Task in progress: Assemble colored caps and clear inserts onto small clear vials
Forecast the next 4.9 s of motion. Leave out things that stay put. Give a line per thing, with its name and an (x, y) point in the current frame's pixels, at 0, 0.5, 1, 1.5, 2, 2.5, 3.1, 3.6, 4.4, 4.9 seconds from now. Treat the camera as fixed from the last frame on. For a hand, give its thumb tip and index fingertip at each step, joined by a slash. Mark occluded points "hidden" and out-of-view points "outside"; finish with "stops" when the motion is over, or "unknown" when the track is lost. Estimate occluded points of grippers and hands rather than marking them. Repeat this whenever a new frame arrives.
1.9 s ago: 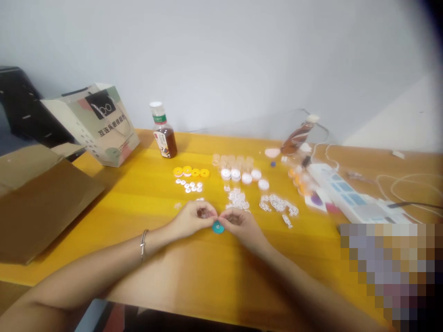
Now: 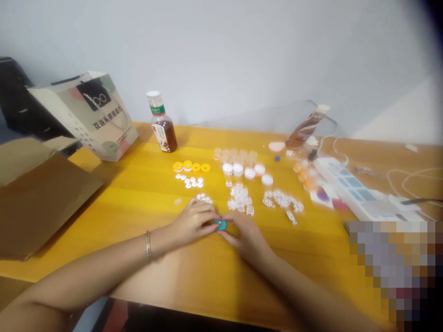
teal round disc: (221, 224) (220, 225) (220, 225) (220, 225) (220, 226) (223, 225) (225, 215) (224, 216) (225, 220) (225, 221)
left hand: (219, 225)/(221, 221) (212, 230)/(221, 224) (212, 232)/(222, 225) (213, 233)/(221, 228) (218, 227)/(219, 226) (218, 225)/(218, 224) (194, 201)/(197, 201) (198, 204)/(199, 203) (216, 217)/(222, 215) (212, 221)/(219, 222)
right hand: (223, 229)/(221, 222) (223, 230)/(218, 224) (223, 230)/(218, 226) (225, 233)/(217, 229) (225, 234)/(216, 228) (221, 231)/(220, 222) (224, 223)/(226, 214) (224, 224)/(223, 210) (224, 229)/(223, 212) (222, 231)/(226, 216)

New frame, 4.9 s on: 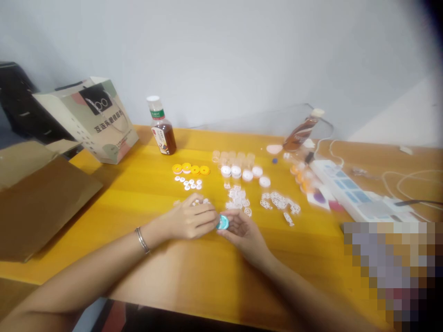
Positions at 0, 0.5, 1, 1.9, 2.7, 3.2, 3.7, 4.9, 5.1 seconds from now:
teal round disc: (223, 222) (224, 222) (222, 222) (220, 223) (228, 214) (227, 210) (225, 212) (220, 221) (218, 224)
small white gear: (221, 216) (221, 218) (222, 220) (219, 220) (230, 210) (229, 208) (226, 209) hidden hidden
left hand: (210, 222)/(217, 223) (211, 223)/(221, 223) (221, 217)/(221, 218) (220, 218)/(220, 219) (195, 205)/(196, 204) (194, 204)/(192, 207) (209, 218)/(217, 214) (218, 214)/(218, 211) (220, 218)/(218, 214)
right hand: (220, 232)/(224, 217) (219, 231)/(226, 218) (219, 232)/(226, 219) (219, 232)/(224, 220) (231, 212)/(231, 207) (228, 216)/(229, 203) (226, 220)/(227, 205) (221, 228)/(219, 213) (220, 230)/(216, 215)

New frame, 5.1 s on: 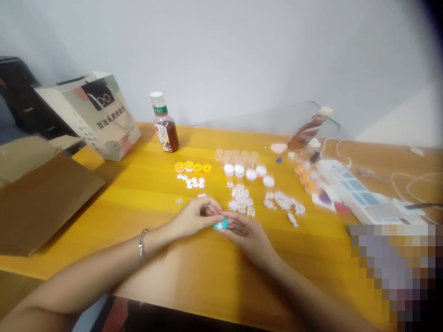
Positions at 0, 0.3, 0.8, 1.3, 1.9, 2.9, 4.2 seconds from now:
small white gear: (220, 226) (220, 227) (220, 226) (219, 227) (223, 221) (229, 228) (228, 226)
left hand: (223, 218)/(221, 213) (222, 218)/(221, 214) (222, 217)/(223, 215) (222, 218)/(224, 216) (214, 207)/(220, 204) (256, 178)/(257, 174) (245, 177)/(245, 178)
right hand: (223, 230)/(219, 214) (223, 232)/(219, 216) (222, 231)/(218, 216) (222, 231)/(217, 216) (225, 225)/(222, 211) (231, 235)/(226, 215) (231, 232)/(227, 214)

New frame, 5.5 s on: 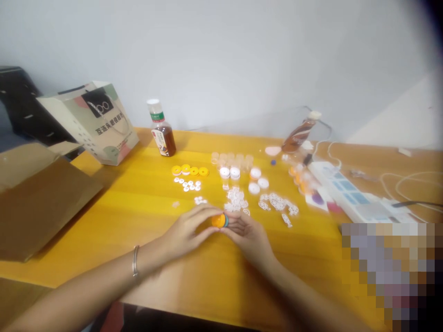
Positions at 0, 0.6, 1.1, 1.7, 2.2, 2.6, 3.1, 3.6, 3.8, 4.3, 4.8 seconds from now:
teal round disc: (226, 220) (225, 224) (224, 228) (223, 228) (220, 227) (221, 219) (219, 228) (217, 233) (217, 233) (218, 231) (225, 216)
orange cap with white underside: (219, 220) (218, 225) (219, 229) (216, 228) (214, 225) (199, 242) (200, 245) (200, 245) (200, 245) (200, 245) (200, 240)
left hand: (216, 228)/(225, 213) (214, 232)/(225, 217) (212, 234)/(227, 223) (214, 236)/(223, 222) (215, 231)/(220, 219) (203, 247)/(204, 241) (213, 227)/(219, 225) (208, 231)/(215, 230) (206, 231)/(215, 231) (207, 235)/(217, 234) (201, 247)/(208, 238)
right hand: (222, 229)/(223, 216) (223, 232)/(220, 219) (223, 234)/(220, 221) (222, 236)/(218, 225) (218, 235)/(217, 221) (223, 227)/(223, 213) (219, 232)/(217, 222) (217, 237)/(217, 226) (218, 237)/(216, 227) (219, 235)/(217, 225) (226, 222)/(226, 212)

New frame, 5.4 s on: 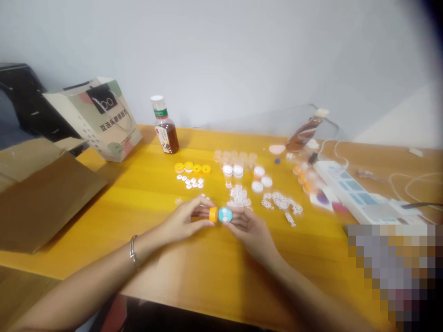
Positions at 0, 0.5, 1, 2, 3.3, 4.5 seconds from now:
orange cap with white underside: (213, 215) (219, 218) (218, 222) (217, 225) (217, 237) (217, 237)
clear plastic insert: hidden hidden hidden hidden (256, 198) (226, 211)
left hand: (212, 224)/(214, 209) (219, 228)/(223, 212) (220, 229)/(220, 219) (216, 234)/(224, 215) (218, 228)/(223, 218) (223, 209)/(222, 211)
right hand: (225, 223)/(227, 211) (223, 226)/(225, 216) (223, 228)/(223, 220) (225, 229)/(224, 214) (258, 200)/(256, 201) (229, 213)/(225, 210)

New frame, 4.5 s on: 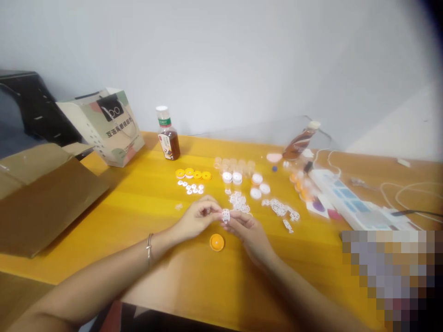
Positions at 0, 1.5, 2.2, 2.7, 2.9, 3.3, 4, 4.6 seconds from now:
clear plastic insert: (226, 216) (225, 218) (225, 223) (224, 226) (225, 227) (225, 226) (236, 211) (235, 211)
left hand: (222, 214)/(222, 217) (220, 215)/(221, 219) (221, 226)/(233, 217) (222, 230)/(228, 224) (224, 231)/(228, 226) (224, 229)/(227, 227) (227, 208)/(233, 206) (227, 203)/(227, 205)
right hand: (228, 218)/(225, 215) (229, 223)/(226, 223) (229, 224)/(224, 227) (229, 229)/(229, 235) (229, 228)/(229, 234) (226, 228)/(227, 236) (240, 213)/(240, 204) (242, 214)/(241, 211)

